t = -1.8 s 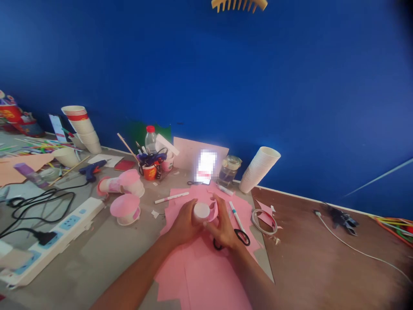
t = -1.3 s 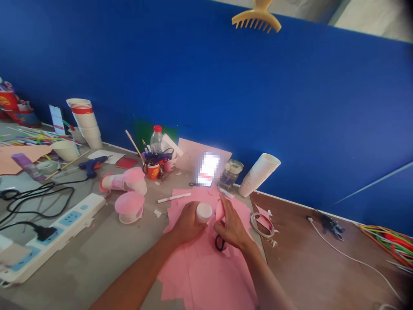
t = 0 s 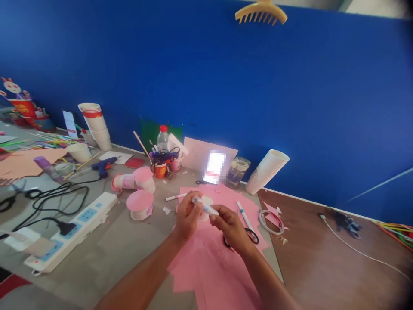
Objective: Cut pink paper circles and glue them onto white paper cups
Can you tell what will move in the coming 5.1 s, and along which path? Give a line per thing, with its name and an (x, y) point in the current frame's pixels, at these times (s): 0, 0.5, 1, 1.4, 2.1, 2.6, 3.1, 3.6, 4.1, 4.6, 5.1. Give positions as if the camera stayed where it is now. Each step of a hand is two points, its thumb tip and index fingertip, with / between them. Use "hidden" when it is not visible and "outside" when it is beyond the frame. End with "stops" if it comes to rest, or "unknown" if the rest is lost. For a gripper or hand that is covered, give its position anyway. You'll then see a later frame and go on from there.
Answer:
white glue stick: (206, 208) (209, 212) (210, 212) (215, 225) (218, 232) (218, 248) (224, 230) (217, 223) (215, 220) stops
clear glue stick cap: (196, 201) (202, 203) (201, 202) (211, 210) (214, 217) (184, 187) hidden hidden hidden hidden hidden
left hand: (200, 201)/(202, 197) (203, 201)/(206, 204) (202, 199)/(204, 202) (209, 207)/(214, 212) (214, 217)/(218, 223) (180, 184)/(186, 188) (211, 217)/(213, 213) (219, 228)/(225, 221) (216, 223)/(221, 220) (214, 221)/(219, 219) (214, 219)/(218, 217)
right hand: (210, 216)/(207, 213) (216, 213)/(208, 221) (209, 217)/(208, 222) (220, 214)/(203, 231) (220, 216)/(215, 240) (216, 232)/(212, 264) (232, 226)/(215, 238) (229, 218)/(212, 220) (222, 215)/(212, 226) (222, 219)/(212, 224) (225, 214)/(212, 221)

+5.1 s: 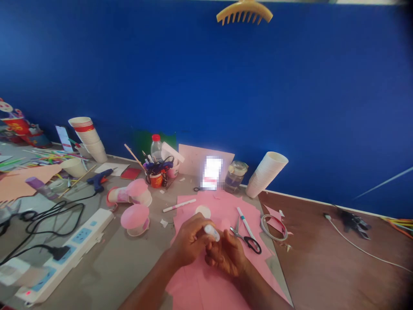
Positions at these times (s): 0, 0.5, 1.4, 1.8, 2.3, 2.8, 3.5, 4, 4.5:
white glue stick: (212, 232) (211, 230) (209, 229) (208, 228) (207, 225) (205, 222) (206, 225) (235, 227) (228, 197)
left hand: (211, 235)/(215, 233) (210, 233)/(213, 231) (210, 230)/(212, 234) (209, 228)/(209, 232) (208, 225)/(208, 227) (204, 220)/(204, 218) (205, 220)/(207, 218) (207, 223)/(211, 224) (209, 229)/(198, 204)
right hand: (223, 228)/(210, 236) (220, 233)/(209, 235) (216, 234)/(210, 243) (215, 232)/(209, 239) (215, 230)/(210, 237) (217, 232)/(210, 232) (205, 248)/(212, 219) (229, 235)/(231, 223) (229, 195)/(228, 197)

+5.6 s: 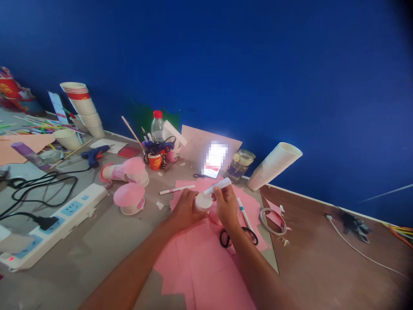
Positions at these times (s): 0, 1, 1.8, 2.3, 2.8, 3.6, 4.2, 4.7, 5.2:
white glue stick: (217, 187) (216, 187) (208, 191) (206, 195) (211, 196) (218, 187) (215, 187) (208, 191) (212, 196)
right hand: (216, 186)/(215, 188) (213, 189)/(212, 185) (206, 193)/(204, 189) (205, 198)/(200, 189) (211, 202)/(207, 199) (216, 189)/(213, 187) (213, 190)/(211, 185) (206, 193)/(202, 188) (211, 197)/(206, 194)

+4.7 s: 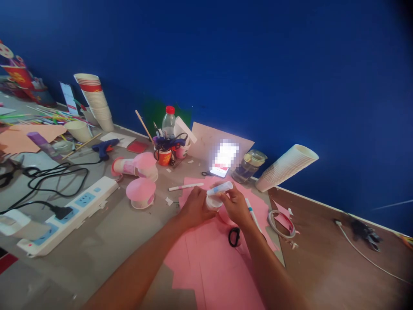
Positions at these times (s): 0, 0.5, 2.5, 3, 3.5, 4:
right hand: (218, 191)/(213, 187) (223, 196)/(217, 193) (216, 195)/(212, 190) (222, 197)/(218, 196) (219, 193)/(216, 189) (219, 198)/(216, 195)

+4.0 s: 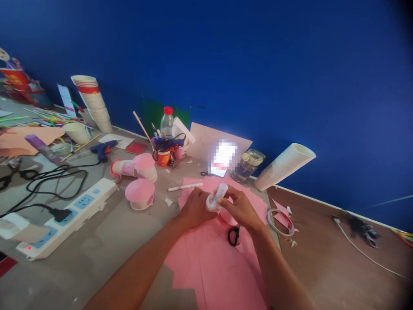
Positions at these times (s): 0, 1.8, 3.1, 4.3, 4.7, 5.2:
white glue stick: (219, 195) (201, 191) (203, 194) (206, 197) (207, 199) (208, 200)
right hand: (218, 197)/(215, 195) (214, 195)/(208, 207) (209, 204)/(207, 212) (211, 208)/(209, 212) (209, 214)/(210, 211) (212, 216)/(210, 219)

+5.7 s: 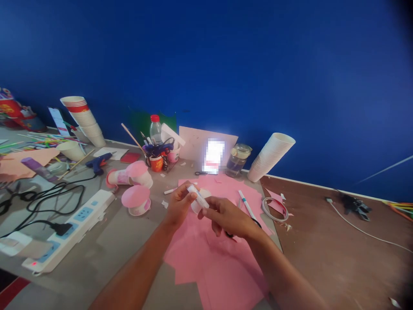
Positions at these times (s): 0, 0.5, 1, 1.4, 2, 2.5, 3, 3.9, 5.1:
white glue stick: (199, 197) (199, 197) (199, 197) (200, 198) (204, 191) (206, 190) (202, 193) (198, 198) hidden
clear glue stick cap: hidden hidden hidden hidden hidden (182, 182) (187, 185) (188, 193) hidden
left hand: (196, 192)/(197, 193) (196, 192)/(198, 192) (196, 192)/(197, 192) (197, 193)/(198, 193) (186, 186)/(191, 179) (185, 181)/(189, 174) (188, 184)/(195, 179) (183, 191)/(194, 183) (188, 189)/(190, 180)
right hand: (202, 211)/(201, 212) (203, 209)/(201, 211) (203, 209)/(201, 211) (202, 211)/(202, 209) (207, 201)/(205, 204) (211, 197)/(206, 198) (206, 199)/(200, 197) (203, 204)/(200, 207) (228, 210)/(219, 195)

